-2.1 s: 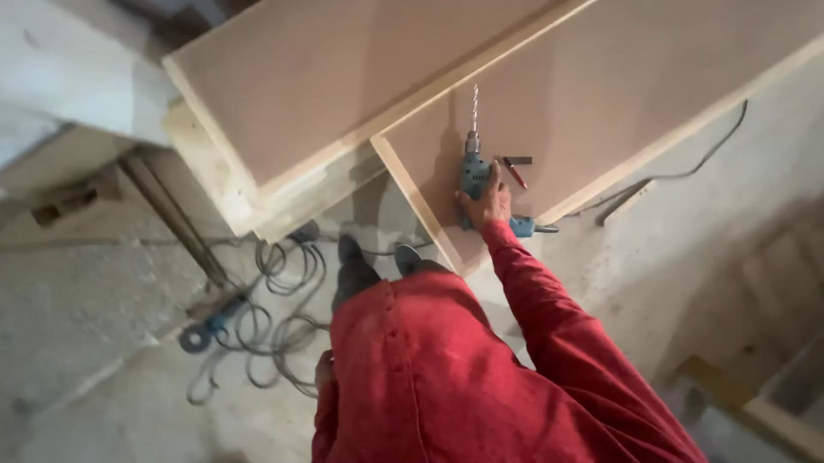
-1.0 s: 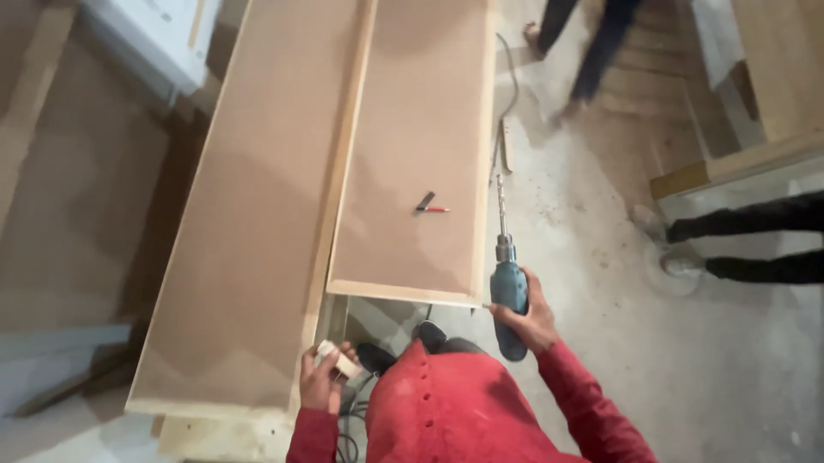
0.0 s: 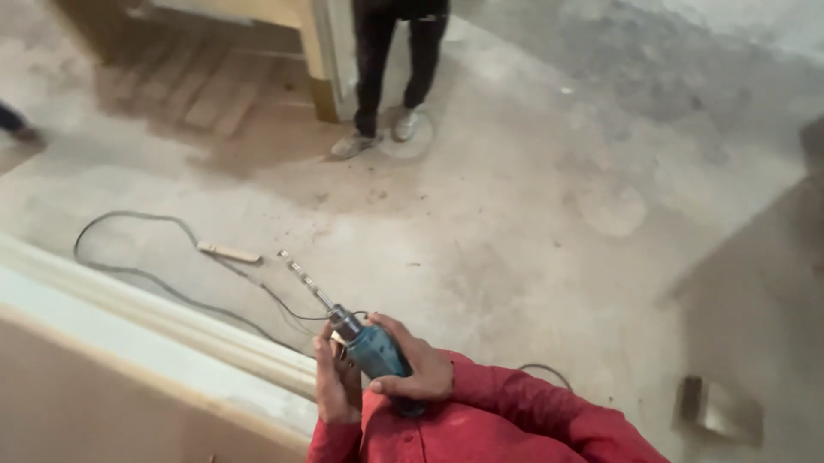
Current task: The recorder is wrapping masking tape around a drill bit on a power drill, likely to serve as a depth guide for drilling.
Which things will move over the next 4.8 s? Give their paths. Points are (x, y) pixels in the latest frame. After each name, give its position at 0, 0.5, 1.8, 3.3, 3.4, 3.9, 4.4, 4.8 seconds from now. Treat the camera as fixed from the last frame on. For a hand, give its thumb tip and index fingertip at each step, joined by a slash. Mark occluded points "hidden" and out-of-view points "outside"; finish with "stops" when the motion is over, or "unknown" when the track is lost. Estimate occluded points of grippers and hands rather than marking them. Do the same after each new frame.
teal power drill: (377, 354) (385, 256) outside outside outside outside outside outside
roll of masking tape: (340, 342) hidden outside (331, 51) (335, 36) (353, 64) (348, 52) (353, 26)
left hand: (314, 343)/(334, 317) (356, 233)/(381, 224) outside outside outside outside outside outside
right hand: (376, 390)/(371, 316) (374, 277)/(391, 226) outside (347, 38)/(338, 42) (351, 22)/(343, 26) (365, 49)/(361, 53) (364, 35)/(361, 47) (368, 10)/(366, 22)

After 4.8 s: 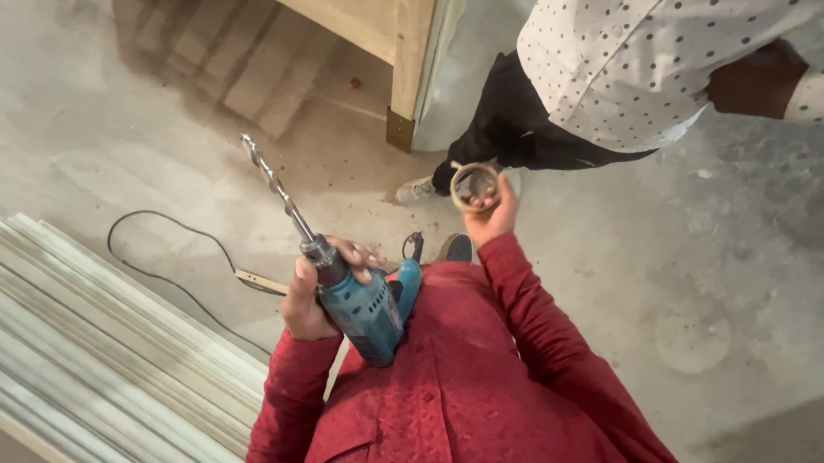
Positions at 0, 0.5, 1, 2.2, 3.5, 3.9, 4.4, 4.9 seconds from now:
teal power drill: (358, 311) (373, 305) (426, 307) (432, 315) (444, 316) (438, 290) (439, 271) (442, 268)
roll of masking tape: (475, 188) (462, 234) (426, 206) (393, 249) (402, 251) (396, 252) (399, 243) (398, 243)
left hand: (296, 265)/(351, 261) (316, 254)/(364, 235) (423, 267)/(451, 256) (447, 282)/(468, 263) (453, 286)/(457, 256) (470, 280)/(444, 250) (450, 279)/(461, 238) (469, 281)/(442, 238)
right hand: (503, 172)/(495, 189) (466, 220)/(457, 224) (434, 226)/(422, 210) (433, 266)/(400, 244) (445, 260)/(427, 258) (456, 251)/(425, 244) (456, 247)/(425, 242) (461, 257)/(434, 248)

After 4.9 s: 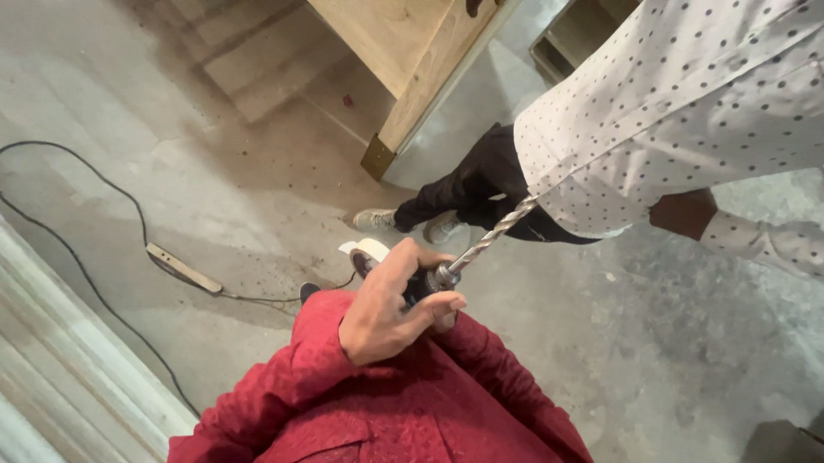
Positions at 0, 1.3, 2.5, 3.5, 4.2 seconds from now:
teal power drill: (417, 291) (422, 308) (408, 330) (422, 337) (427, 340)
roll of masking tape: (369, 257) (374, 268) hidden (490, 277) (562, 355)
left hand: (459, 303)/(443, 258) (462, 315)/(447, 280) (497, 253)/(512, 238) (517, 291)/(527, 285) (519, 287)/(511, 292)
right hand: (427, 287)/(401, 273) (464, 290)/(460, 270) (420, 305)/(420, 299) (510, 295)/(492, 292) (582, 390)/(557, 374)

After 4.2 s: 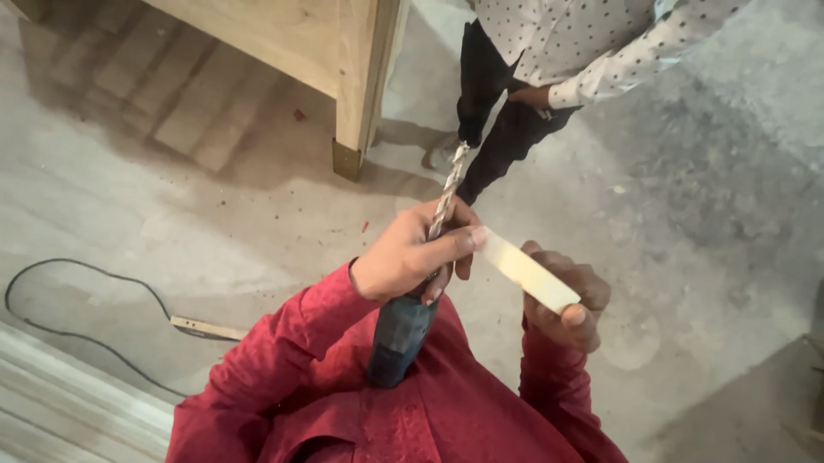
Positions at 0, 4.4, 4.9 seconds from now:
teal power drill: (406, 319) (412, 307) (384, 330)
roll of masking tape: (547, 286) (497, 248) (473, 272)
left hand: (477, 235)/(477, 241) (496, 253)/(494, 253) (461, 265)/(459, 267)

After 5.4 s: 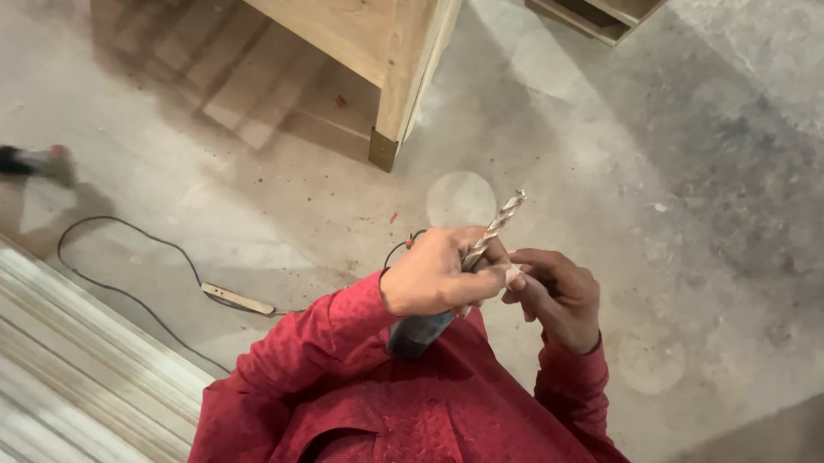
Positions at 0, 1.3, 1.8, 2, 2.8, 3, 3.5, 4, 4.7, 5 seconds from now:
teal power drill: (422, 327) (425, 313) (429, 308) (427, 310) (372, 394) (349, 434) outside outside outside outside
roll of masking tape: (512, 278) (515, 266) (522, 253) (523, 248) (455, 310) (454, 307) hidden hidden outside outside
left hand: (508, 277)/(500, 280) (504, 250)/(506, 250) (509, 247)/(508, 242) (503, 251)/(503, 246) (410, 314)/(419, 311) (347, 340)/(370, 351) outside/(366, 453) outside outside outside
right hand: (515, 277)/(514, 256) (529, 252)/(523, 255) (545, 236)/(535, 229) (551, 233)/(542, 225) (487, 287)/(484, 289) (467, 300)/(466, 301) (388, 409)/(381, 408) outside/(362, 462) outside outside

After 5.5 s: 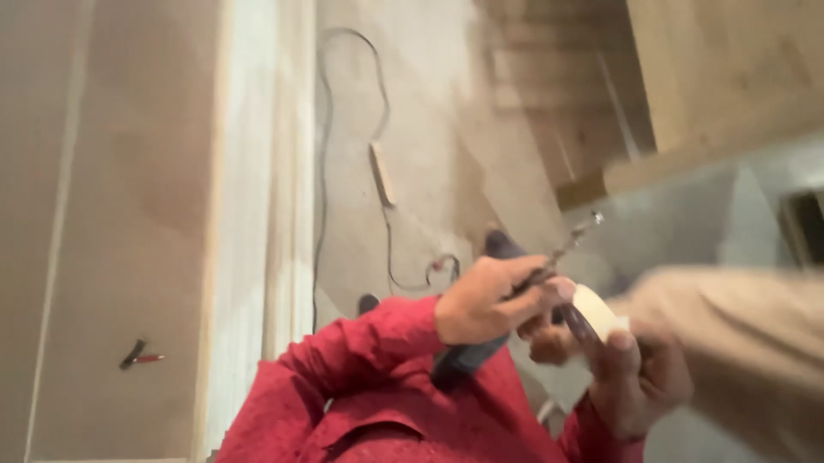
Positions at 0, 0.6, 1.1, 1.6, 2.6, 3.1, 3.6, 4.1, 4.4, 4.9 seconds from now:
teal power drill: (472, 351) (471, 339) (472, 340) (471, 342) (479, 343) (484, 357) (488, 361) (509, 368) (510, 373) (519, 368)
roll of masking tape: (588, 319) (582, 308) (577, 310) (574, 306) (588, 320) (585, 330) (591, 332) (660, 319) stops
left hand: (561, 288)/(562, 284) (562, 297)/(536, 280) (553, 284)/(537, 278) (557, 294)/(537, 285) (541, 299)/(554, 283) (538, 332)/(560, 322) (563, 349)/(568, 336) (570, 310)/(592, 326) (579, 327)/(591, 343) (581, 334)/(594, 350)
right hand: (622, 336)/(611, 341) (621, 311)/(607, 308) (615, 310)/(604, 312) (608, 306)/(596, 316) (625, 314)/(612, 318) (624, 332)/(610, 335) (631, 336)/(617, 338) (650, 336)/(669, 339) (620, 311)/(650, 323) (622, 318)/(658, 328)

